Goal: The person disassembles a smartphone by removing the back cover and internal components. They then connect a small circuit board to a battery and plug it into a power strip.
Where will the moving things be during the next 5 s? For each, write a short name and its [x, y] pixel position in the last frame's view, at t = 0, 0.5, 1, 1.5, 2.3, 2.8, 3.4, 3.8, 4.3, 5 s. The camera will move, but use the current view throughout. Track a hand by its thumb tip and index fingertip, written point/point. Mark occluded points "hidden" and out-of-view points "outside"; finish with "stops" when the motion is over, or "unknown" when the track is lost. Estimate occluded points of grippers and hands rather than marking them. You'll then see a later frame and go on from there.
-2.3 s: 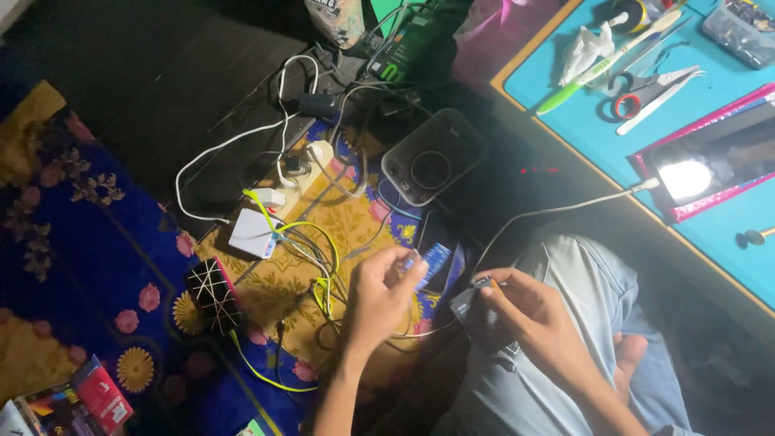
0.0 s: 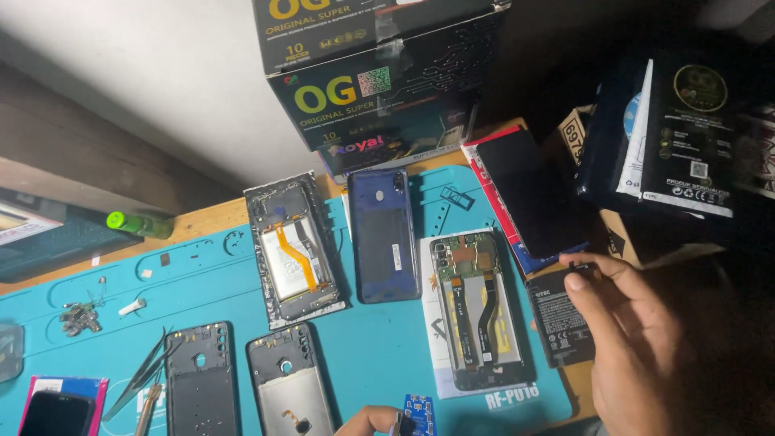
black phone battery: [564, 317] [559, 313] outside outside outside outside outside outside outside outside
right hand: [573, 281]/[567, 266] [563, 282]/[558, 264] [424, 404]/[409, 376] outside outside outside outside outside outside outside

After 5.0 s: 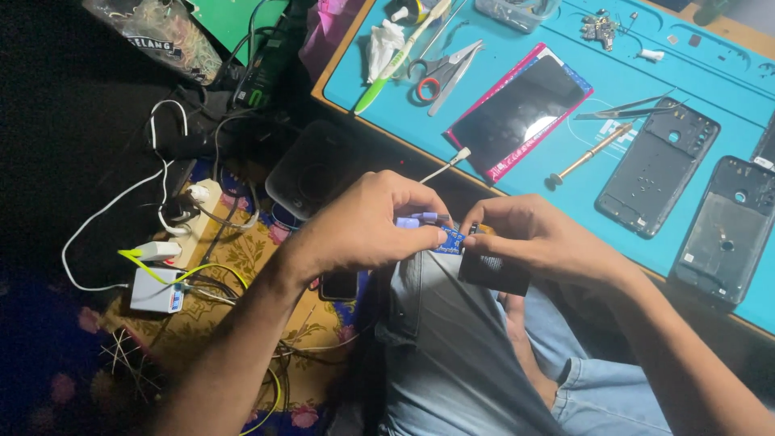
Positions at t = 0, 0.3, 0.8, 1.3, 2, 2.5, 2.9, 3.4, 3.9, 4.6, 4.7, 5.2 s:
black phone battery: [495, 263] [494, 263] [494, 264] [411, 278] [300, 269] [303, 268] stops
small blue circuit board with USB cable: [447, 241] [445, 240] [445, 243] [359, 255] [269, 263] stops
left hand: [443, 235]/[450, 230] [442, 235]/[452, 231] [445, 238]/[454, 232] [251, 214]/[253, 210] [210, 307]/[210, 305] [227, 283]/[224, 286] [183, 308]/[120, 307] [188, 301]/[139, 298] [175, 303]/[129, 300] [175, 300]/[124, 298] [169, 301]/[120, 298] [161, 300]/[113, 295]
right hand: [461, 243]/[457, 253] [458, 244]/[454, 252] [456, 252]/[455, 256] [377, 257]/[382, 260] [288, 271]/[285, 265] [237, 295]/[234, 291] [264, 293]/[270, 294] [238, 302]/[232, 298] [219, 286]/[220, 278] [188, 287]/[199, 283] [187, 285]/[197, 284] [200, 282]/[205, 286]

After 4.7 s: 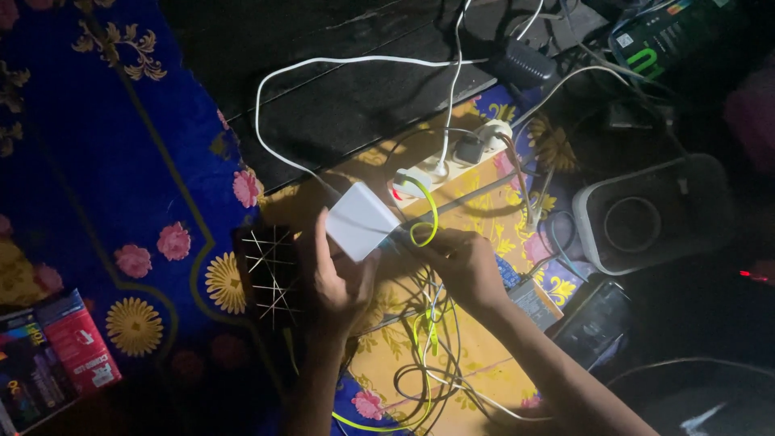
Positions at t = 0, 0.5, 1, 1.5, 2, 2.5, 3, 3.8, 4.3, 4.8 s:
black phone battery: [533, 304] [533, 304] [533, 304] [533, 304] [533, 304] [533, 304] [533, 304] [526, 309] [552, 345] outside
small blue circuit board with USB cable: [491, 264] [491, 264] [491, 264] [491, 264] [491, 264] [491, 264] [491, 264] [491, 264] [508, 289] [556, 372]
left hand: [376, 250]/[321, 207] [374, 247]/[319, 202] [384, 248]/[333, 205] [374, 240]/[319, 199] [349, 268]/[312, 222] [481, 372]/[479, 363] [496, 348]/[497, 343] [516, 297]/[490, 282] [525, 319]/[510, 309] [556, 417]/[534, 391]
right hand: [404, 244]/[405, 242] [413, 245]/[408, 247] [405, 237]/[401, 238] [443, 254]/[434, 241] [715, 417]/[699, 402] outside/[698, 412] outside/[693, 427] outside/[691, 425] outside/[676, 402] [575, 387]/[553, 366]

